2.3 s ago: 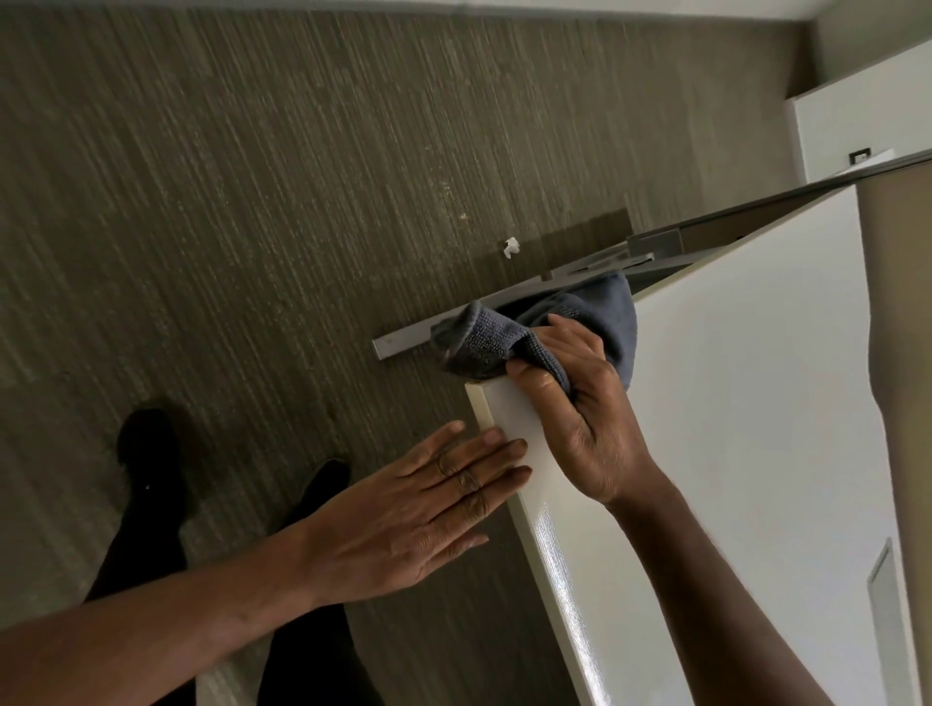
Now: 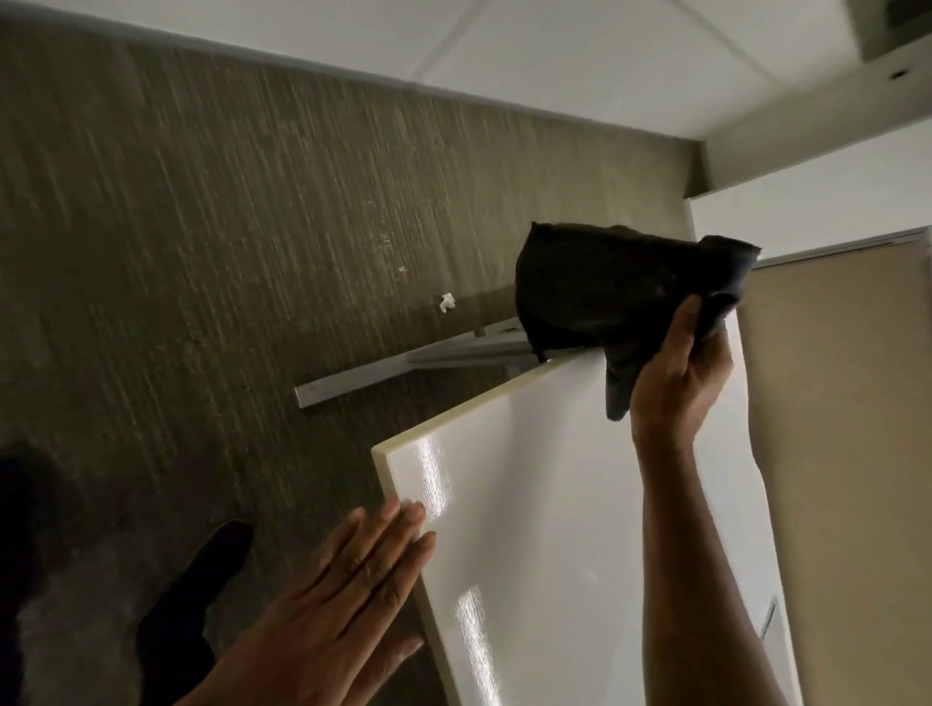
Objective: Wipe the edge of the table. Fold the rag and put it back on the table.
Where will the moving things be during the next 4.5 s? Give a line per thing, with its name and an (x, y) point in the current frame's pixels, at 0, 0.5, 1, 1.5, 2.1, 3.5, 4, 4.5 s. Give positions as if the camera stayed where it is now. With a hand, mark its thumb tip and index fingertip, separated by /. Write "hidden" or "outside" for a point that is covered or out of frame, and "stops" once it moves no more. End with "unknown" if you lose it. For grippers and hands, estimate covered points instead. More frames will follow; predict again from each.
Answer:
blue-gray rag: (626, 296) (570, 330) (574, 336) (527, 355) (453, 378) (467, 364) (520, 308) (533, 322)
left hand: (422, 645)/(423, 538) (431, 615)/(429, 511) (424, 618)/(428, 519) (414, 614)/(427, 517) (402, 609)/(424, 522) (398, 647)/(423, 544) (428, 503)/(449, 428) (471, 252)/(495, 346)
right hand: (697, 304)/(666, 295) (603, 328)/(583, 324) (583, 343)/(560, 344) (539, 365)/(514, 360) (464, 403)/(438, 392) (503, 370)/(475, 371) (585, 326)/(546, 330) (594, 343)/(556, 351)

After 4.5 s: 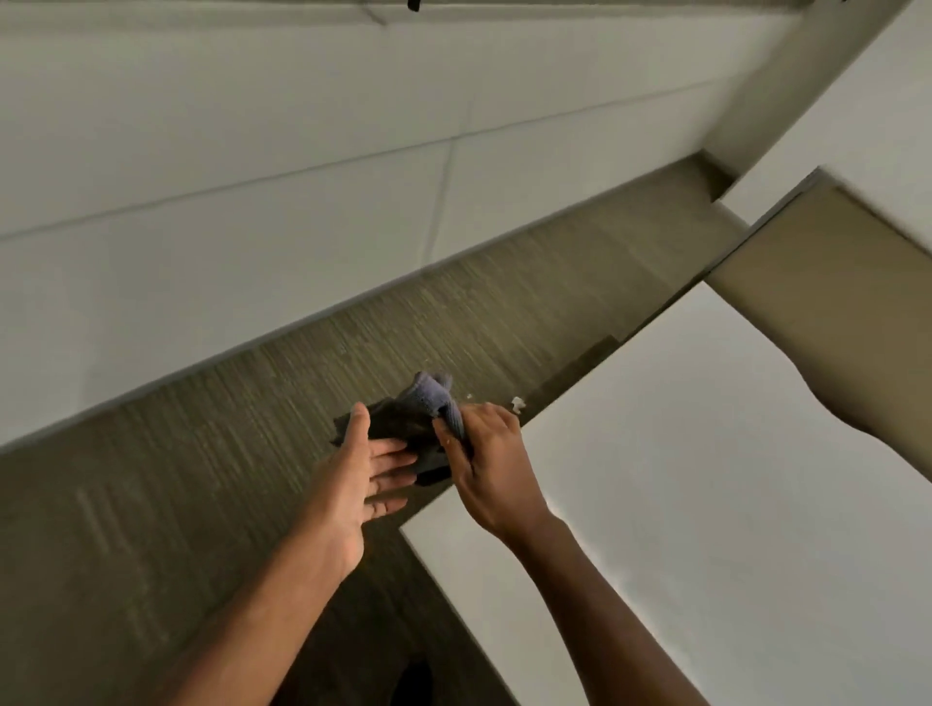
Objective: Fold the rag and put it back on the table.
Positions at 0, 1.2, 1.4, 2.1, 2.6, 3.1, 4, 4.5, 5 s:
blue-gray rag: (412, 424) (472, 405) (476, 391) (483, 380) (550, 448) (689, 516) (794, 473) (776, 396) (747, 363)
left hand: (361, 409)/(411, 442) (447, 348)/(464, 359) (451, 325)/(477, 338) (407, 246)/(475, 299) (520, 408)/(543, 381) (682, 461)/(699, 449) (798, 410)/(775, 418) (757, 360)/(756, 331) (721, 339)/(723, 314)
right hand: (441, 421)/(434, 432) (437, 501)/(480, 387) (522, 423)/(568, 352) (579, 378)/(548, 387) (667, 457)/(607, 452) (758, 563)/(738, 552) (865, 496)/(877, 491) (830, 414)/(861, 411) (793, 377)/(823, 374)

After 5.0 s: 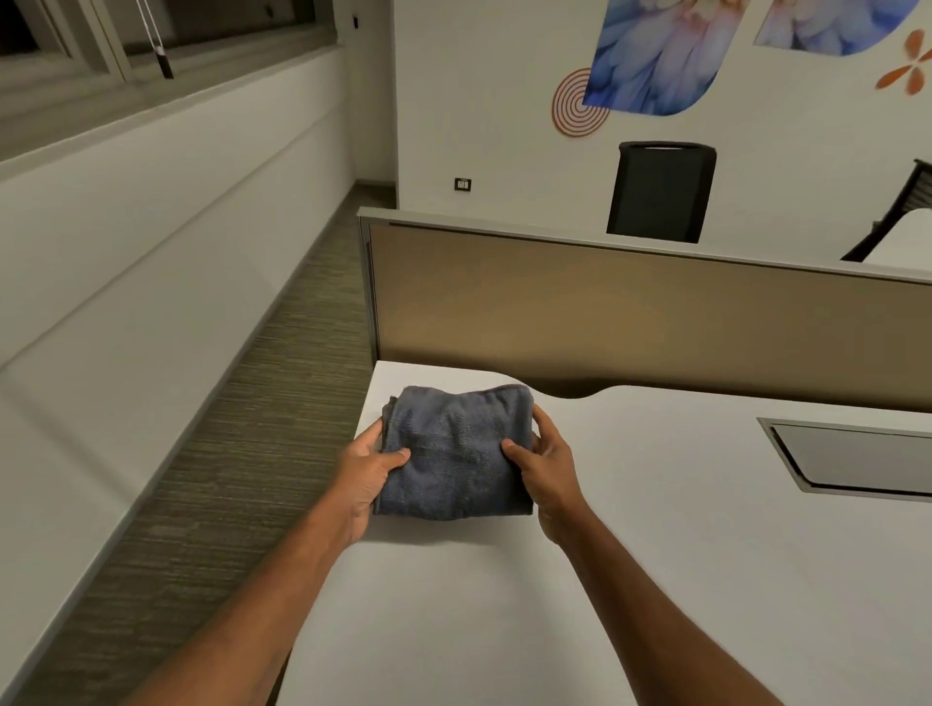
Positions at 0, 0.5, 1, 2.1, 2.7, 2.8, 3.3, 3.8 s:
blue-gray rag: (456, 453) (463, 477) (465, 482) (460, 477) (458, 474) (458, 472) (458, 471) (458, 465)
left hand: (411, 453)/(398, 414) (411, 472)/(392, 455) (414, 496)/(395, 470) (451, 441)/(477, 408) (417, 424)/(424, 396) (413, 425)/(420, 392) (441, 447)/(439, 425) (465, 457)/(442, 413)
right hand: (500, 438)/(524, 403) (502, 458)/(534, 440) (530, 481)/(535, 437) (516, 445)/(508, 407) (512, 427)/(538, 403) (505, 424)/(540, 401) (525, 415)/(537, 410) (502, 457)/(519, 422)

